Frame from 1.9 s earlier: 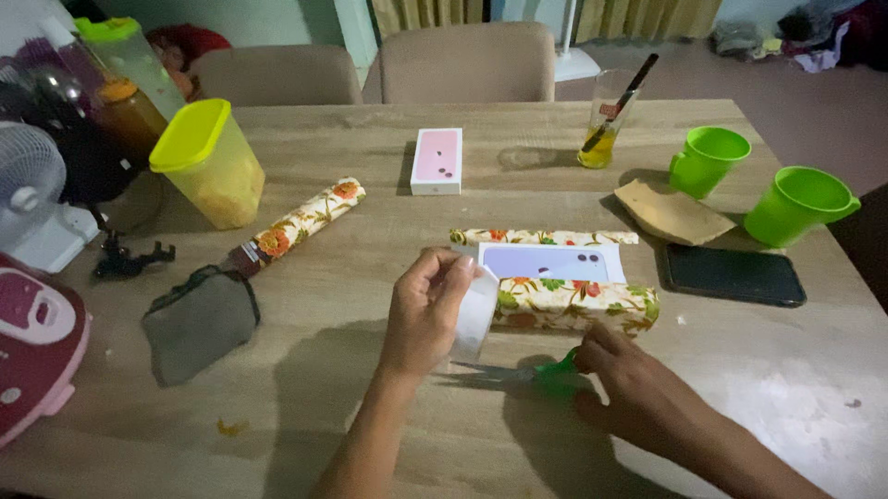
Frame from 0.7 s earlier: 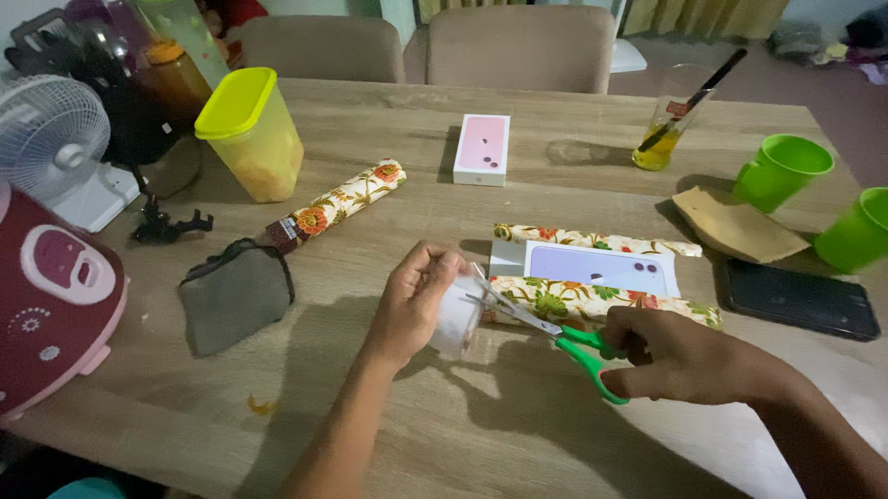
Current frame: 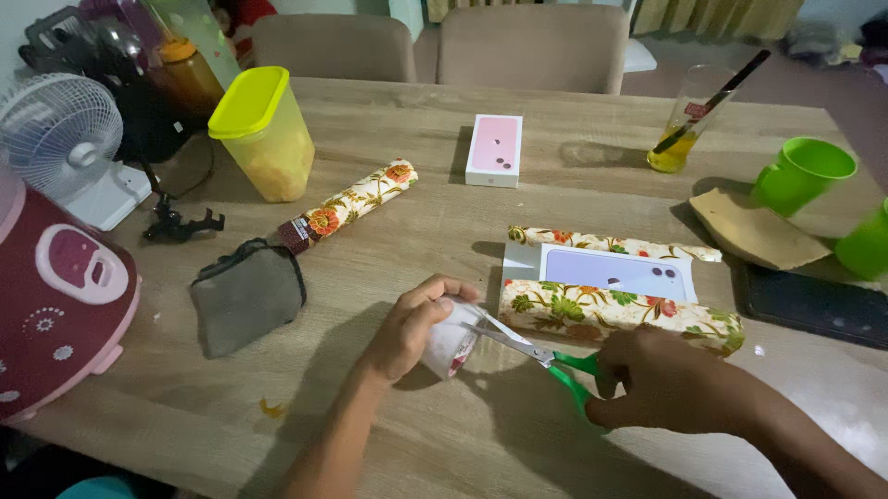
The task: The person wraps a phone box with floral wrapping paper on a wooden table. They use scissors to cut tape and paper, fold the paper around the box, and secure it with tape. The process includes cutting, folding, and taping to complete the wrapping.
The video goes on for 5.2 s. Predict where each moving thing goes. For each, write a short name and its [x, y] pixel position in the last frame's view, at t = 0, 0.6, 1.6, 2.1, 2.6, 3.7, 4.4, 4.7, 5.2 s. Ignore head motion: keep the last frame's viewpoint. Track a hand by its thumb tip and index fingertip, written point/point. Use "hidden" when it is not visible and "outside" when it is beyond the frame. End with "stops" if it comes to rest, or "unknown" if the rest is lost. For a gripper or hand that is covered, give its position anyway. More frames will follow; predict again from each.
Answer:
green-handled scissors: [547, 358] [554, 359] [562, 375] [553, 307] [476, 279] [495, 257] [539, 298] [573, 376] [536, 376]
roll of clear tape: [451, 340] [455, 342] [452, 351] [456, 352] [456, 354] [459, 350] [460, 360] [445, 345] [437, 341]
left hand: [448, 310]/[472, 303] [451, 324]/[462, 309] [459, 316]/[466, 319] [447, 345]/[463, 310] [455, 351]/[471, 312] [470, 313]/[483, 314] [481, 308]/[488, 317] [460, 290]/[468, 303] [464, 289]/[469, 302]
right hand: [585, 417]/[607, 393] [596, 413]/[600, 400] [608, 428]/[608, 396] [569, 365]/[562, 345] [489, 331]/[489, 327] [504, 313]/[500, 314] [562, 352]/[571, 366] [614, 438]/[604, 435] [576, 429]/[596, 433]

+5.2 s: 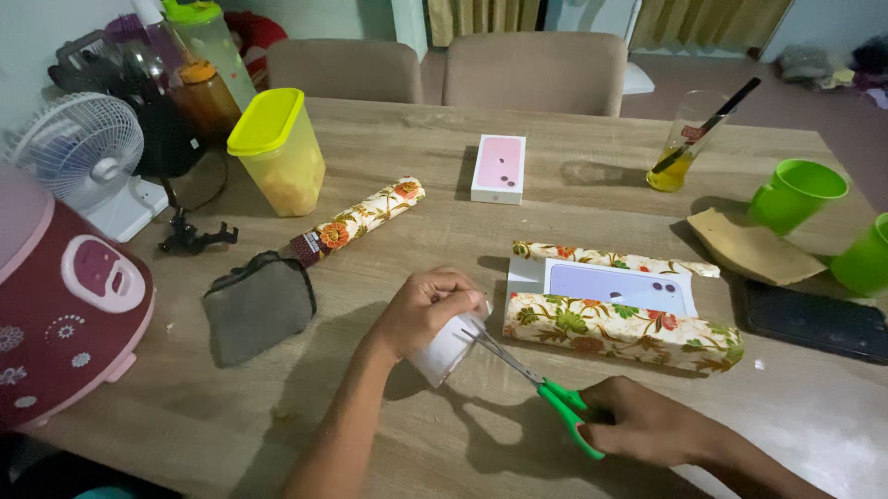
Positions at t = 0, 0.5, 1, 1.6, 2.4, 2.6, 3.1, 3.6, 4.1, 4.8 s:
green-handled scissors: [542, 385] [532, 373] [527, 368] [532, 374] [528, 365] [525, 364] [526, 367] [536, 377] [532, 373] [527, 367]
right hand: [583, 438]/[602, 443] [567, 421]/[588, 432] [563, 413]/[580, 396] [572, 420]/[580, 418] [564, 409]/[582, 419] [561, 412]/[597, 428] [560, 415]/[595, 427] [578, 423]/[584, 420] [567, 421]/[586, 428] [561, 414]/[579, 410]

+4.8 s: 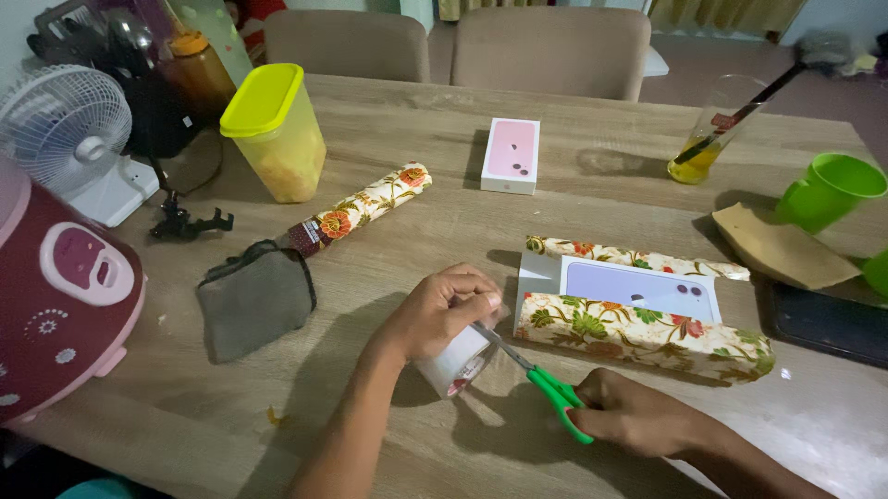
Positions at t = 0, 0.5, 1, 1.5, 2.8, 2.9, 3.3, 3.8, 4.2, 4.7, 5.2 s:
green-handled scissors: [533, 370] [527, 364] [527, 363] [520, 353] [517, 353] [518, 352] [544, 372] [543, 316] [507, 334] [498, 330] [519, 376]
roll of clear tape: [457, 360] [459, 362] [457, 363] [460, 363] [460, 367] [460, 367] [443, 353] [481, 415] [481, 425] [469, 410] [389, 383]
cut piece of clear tape: hidden hidden hidden hidden hidden hidden [476, 292] [512, 339] [542, 377] [535, 359] hidden
left hand: [494, 301]/[496, 314] [497, 304]/[503, 312] [496, 305]/[502, 306] [496, 306]/[499, 312] [501, 306]/[505, 307] [501, 307]/[505, 306] [467, 284]/[480, 270] [527, 359]/[525, 374] [538, 367]/[544, 386] [533, 348]/[537, 357] [437, 306]/[437, 318]
right hand: [569, 421]/[587, 416] [571, 413]/[579, 397] [564, 409]/[574, 413] [565, 396]/[573, 401] [556, 393]/[553, 409] [552, 397]/[567, 416] [575, 422]/[597, 429] [550, 376]/[564, 385] [540, 402]/[568, 383] [529, 390]/[543, 363] [552, 420]/[572, 415]

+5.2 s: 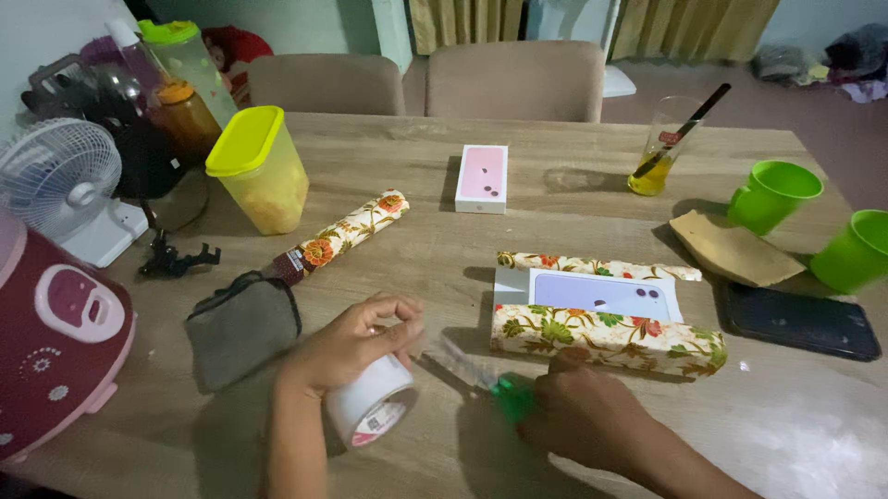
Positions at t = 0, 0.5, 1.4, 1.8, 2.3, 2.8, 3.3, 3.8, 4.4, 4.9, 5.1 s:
roll of clear tape: [370, 402] [415, 408] [416, 338] [414, 325] [411, 311] [429, 316] stops
purple phone box: [602, 297] [602, 297] [602, 297] [602, 297] [602, 297] [602, 297] [602, 297] [602, 297] [592, 292] [588, 292] [582, 290]
left hand: [414, 326]/[416, 338] [473, 341]/[452, 350] [460, 276]/[434, 269] [488, 298]/[481, 276] [492, 275]/[495, 261] [558, 291]/[564, 287] [563, 301]/[567, 294] [571, 308]/[572, 301] [561, 346]/[553, 297] [553, 328]/[552, 302] [555, 325]/[557, 294]
right hand: [532, 430]/[551, 424] [517, 410]/[518, 368] [582, 299]/[582, 305] [592, 300]/[596, 305] [593, 307]/[589, 297] [591, 298]/[584, 303] [599, 279]/[588, 281] [591, 304]/[583, 301] [603, 287]/[597, 276] [599, 294]/[592, 293] [593, 299]/[589, 297]

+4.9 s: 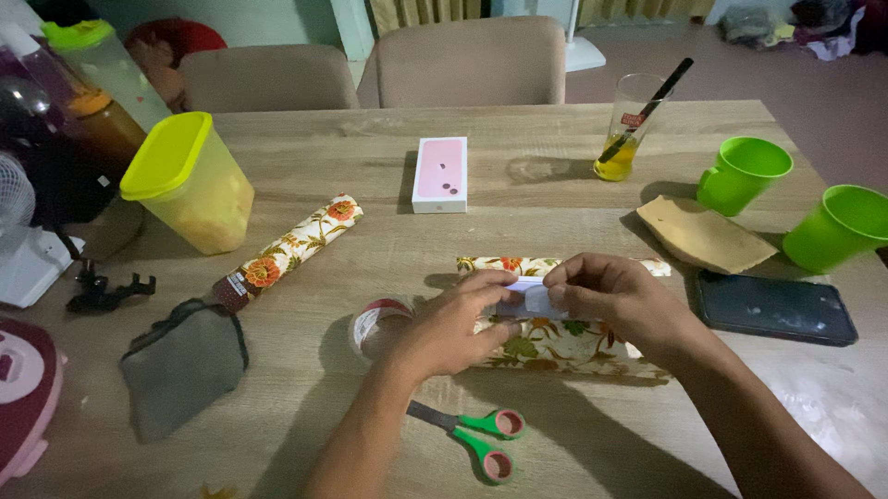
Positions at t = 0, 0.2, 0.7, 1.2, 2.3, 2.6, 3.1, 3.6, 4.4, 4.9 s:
purple phone box: [540, 301] [533, 299] [540, 299] [545, 297] [567, 298] [571, 297] [574, 298] [575, 299] [566, 302] [567, 302]
floral wrapping paper sheet: [559, 345] [557, 344] [558, 344] [563, 343] [575, 347] stops
left hand: [512, 334]/[513, 304] [514, 331]/[517, 296] [514, 329]/[515, 300] [514, 329]/[520, 305] [553, 339]/[515, 302] [550, 337]/[517, 269] [554, 336]/[521, 271] [555, 338]/[521, 276] [556, 342]/[526, 258] [557, 341]/[528, 265]
right hand: [559, 294]/[553, 292] [553, 300]/[549, 297] [559, 286]/[552, 280] [577, 299]/[569, 290] [578, 346]/[600, 227] [613, 300]/[632, 215] [635, 262]/[630, 241] [596, 260]/[596, 254] [600, 280]/[599, 268] [609, 295]/[606, 287]

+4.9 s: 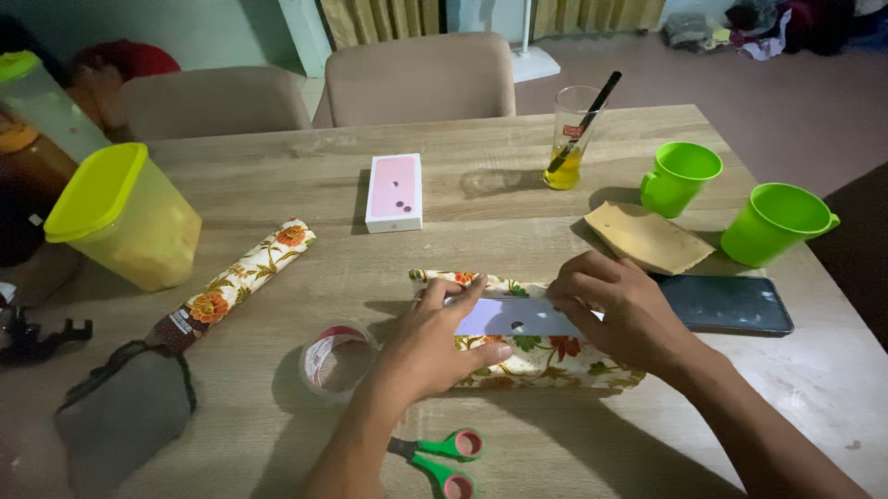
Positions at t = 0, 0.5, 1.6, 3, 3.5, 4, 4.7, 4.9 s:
left hand: [510, 357]/[481, 282] [510, 356]/[478, 281] [505, 345]/[482, 282] [545, 392]/[487, 280] [571, 408]/[523, 294] [557, 407]/[523, 290] [567, 340]/[527, 296] [569, 345]/[528, 297]
right hand: [559, 307]/[555, 300] [593, 291]/[588, 288] [550, 334]/[552, 261] [561, 321]/[550, 262] [600, 282]/[636, 237] [587, 316]/[602, 264] stops

